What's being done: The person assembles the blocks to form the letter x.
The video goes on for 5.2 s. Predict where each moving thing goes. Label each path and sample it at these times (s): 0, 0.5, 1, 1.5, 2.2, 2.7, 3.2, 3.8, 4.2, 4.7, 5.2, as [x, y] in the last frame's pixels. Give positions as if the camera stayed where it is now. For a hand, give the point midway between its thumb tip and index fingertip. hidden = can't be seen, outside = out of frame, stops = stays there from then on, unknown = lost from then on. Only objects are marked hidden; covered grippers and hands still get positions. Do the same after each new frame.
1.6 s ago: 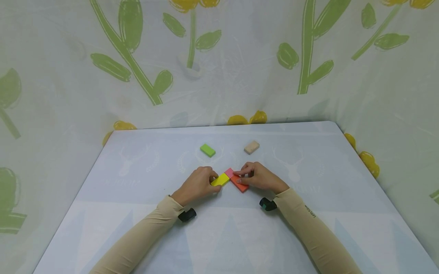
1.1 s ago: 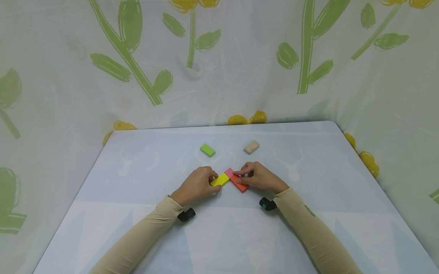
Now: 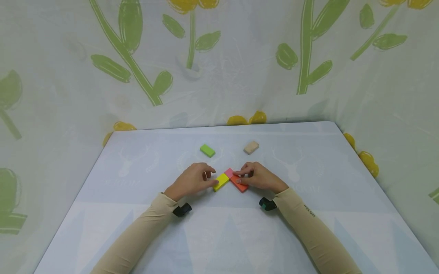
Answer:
left hand: [215, 180] [213, 171] [214, 167] [215, 168] [217, 169] [219, 171] [220, 174] [222, 179] stops

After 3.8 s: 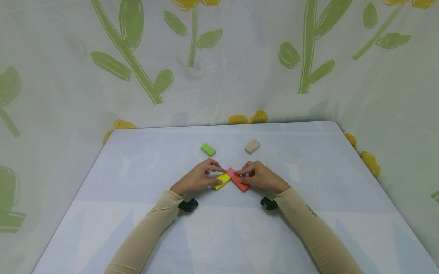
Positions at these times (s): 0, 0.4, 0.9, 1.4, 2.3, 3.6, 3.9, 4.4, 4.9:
right hand: [235, 178] [235, 178] [235, 178] [235, 178] [235, 178] [251, 154] [258, 147] [263, 141] [261, 141]

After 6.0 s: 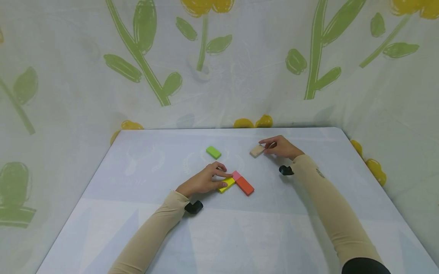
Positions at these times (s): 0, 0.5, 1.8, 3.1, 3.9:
right hand: [261, 148] [260, 148] [262, 151] [266, 154] [263, 157]

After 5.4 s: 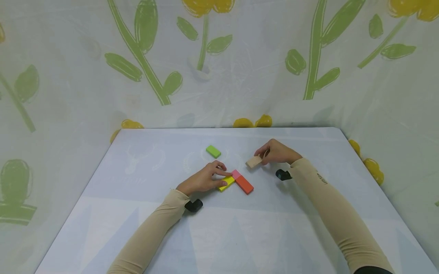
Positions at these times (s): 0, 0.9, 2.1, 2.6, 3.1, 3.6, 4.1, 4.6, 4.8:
plain wooden block: [254, 161] [253, 163] [249, 165] [248, 166] stops
right hand: [257, 160] [255, 162] [252, 164] [250, 165] stops

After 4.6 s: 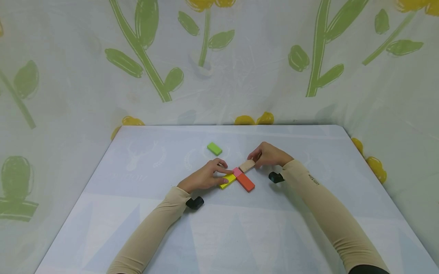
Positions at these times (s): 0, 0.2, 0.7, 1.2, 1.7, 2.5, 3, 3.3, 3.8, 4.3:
right hand: [249, 164] [249, 164] [249, 165] [248, 165] [248, 165] [248, 165] [247, 165] [247, 163] [251, 158] [253, 156]

